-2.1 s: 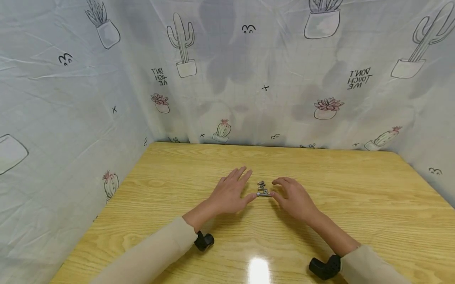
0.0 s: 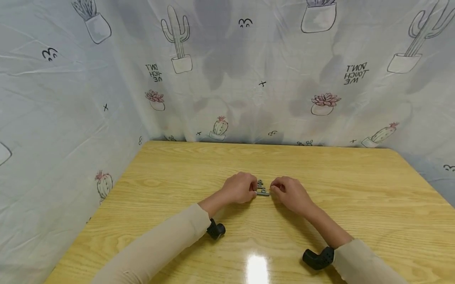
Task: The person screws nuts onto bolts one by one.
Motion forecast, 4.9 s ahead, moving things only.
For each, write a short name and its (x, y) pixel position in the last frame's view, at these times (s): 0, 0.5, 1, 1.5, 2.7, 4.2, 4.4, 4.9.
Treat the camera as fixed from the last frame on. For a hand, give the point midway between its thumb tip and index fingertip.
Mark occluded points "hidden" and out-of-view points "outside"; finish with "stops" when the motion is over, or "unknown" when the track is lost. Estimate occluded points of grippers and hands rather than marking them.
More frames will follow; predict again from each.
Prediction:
long silver bolt: (262, 194) (256, 191) (250, 189) (251, 188) (255, 184) (257, 180) (258, 180) (261, 180)
silver hex nut: (263, 191) (263, 191) (263, 190) (264, 188) (265, 185) (265, 179) (266, 179) (270, 180)
left hand: (254, 194) (248, 192) (242, 191) (243, 191) (247, 187) (250, 183) stops
right hand: (269, 189) (264, 193) (262, 193) (264, 191) (263, 185) (264, 180) (265, 181) (270, 181)

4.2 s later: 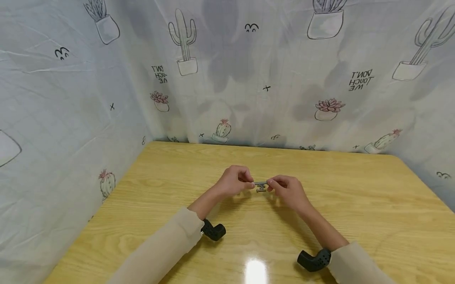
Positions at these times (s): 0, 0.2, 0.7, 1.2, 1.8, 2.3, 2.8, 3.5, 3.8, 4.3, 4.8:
left hand: (253, 186) (253, 187) (255, 187) (254, 183) (254, 180) (248, 179) (248, 180) (251, 179) (252, 178) (250, 177) (249, 181)
right hand: (266, 183) (267, 185) (272, 185) (271, 174) (268, 177) (264, 178) (263, 182) (263, 179) (268, 175) (263, 179) (261, 179)

